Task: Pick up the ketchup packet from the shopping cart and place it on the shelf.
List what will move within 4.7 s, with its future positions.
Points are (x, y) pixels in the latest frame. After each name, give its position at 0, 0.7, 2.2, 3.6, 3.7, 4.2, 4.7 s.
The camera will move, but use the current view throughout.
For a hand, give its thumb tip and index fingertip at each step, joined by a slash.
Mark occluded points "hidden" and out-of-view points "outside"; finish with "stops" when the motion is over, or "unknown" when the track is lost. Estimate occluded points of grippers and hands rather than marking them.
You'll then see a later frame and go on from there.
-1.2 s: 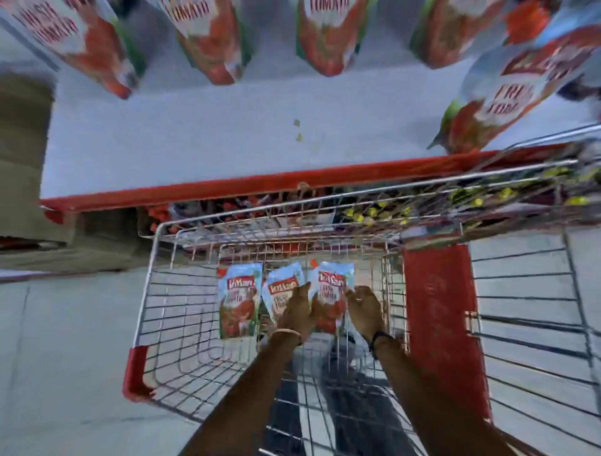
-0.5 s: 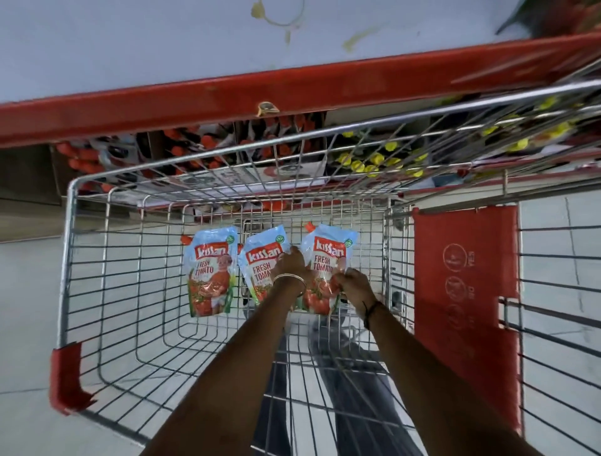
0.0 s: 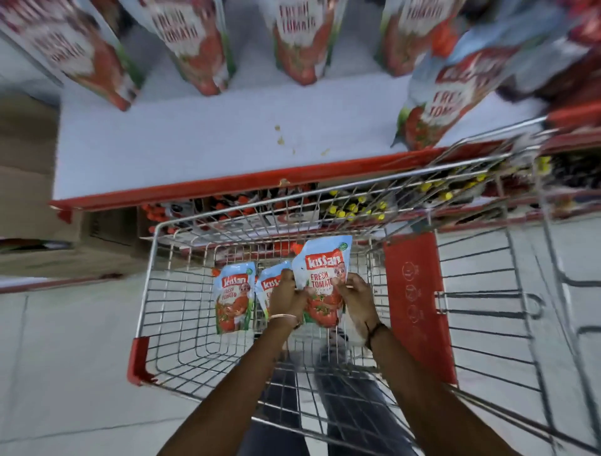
Kissan ketchup pouch: (322, 280) (328, 118) (347, 118) stops
Kissan ketchup pouch: (271, 288) (271, 288) (279, 297) (206, 199) (189, 166) (200, 122) (212, 131)
left hand: (312, 290)/(300, 278) (302, 135)/(276, 115) (272, 303)/(263, 304) (168, 233)/(139, 232) (145, 197)/(105, 192) (157, 134)/(129, 126) (159, 157)/(141, 136)
right hand: (331, 282)/(334, 282) (356, 111)/(359, 115) (292, 299)/(294, 303) (215, 224)/(232, 211) (201, 189)/(212, 178) (211, 133)/(223, 125) (211, 152)/(237, 134)

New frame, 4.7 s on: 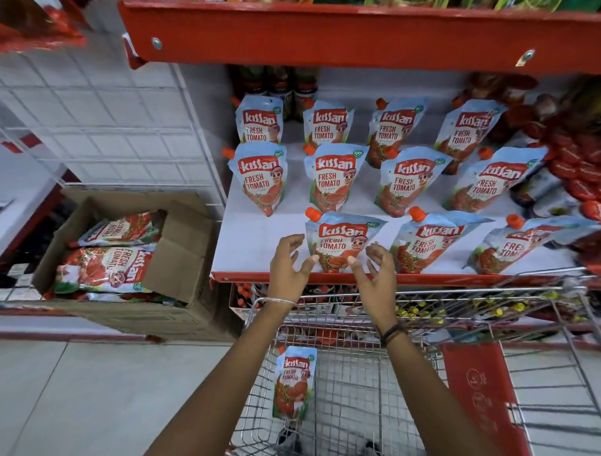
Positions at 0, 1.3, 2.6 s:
Kissan ketchup pouch: (294, 383) (299, 374) (251, 236)
left hand: (315, 256)/(304, 241) (292, 377)/(282, 380) (235, 242)/(226, 239)
right hand: (351, 258)/(365, 248) (306, 377)/(311, 380) (267, 238)/(276, 234)

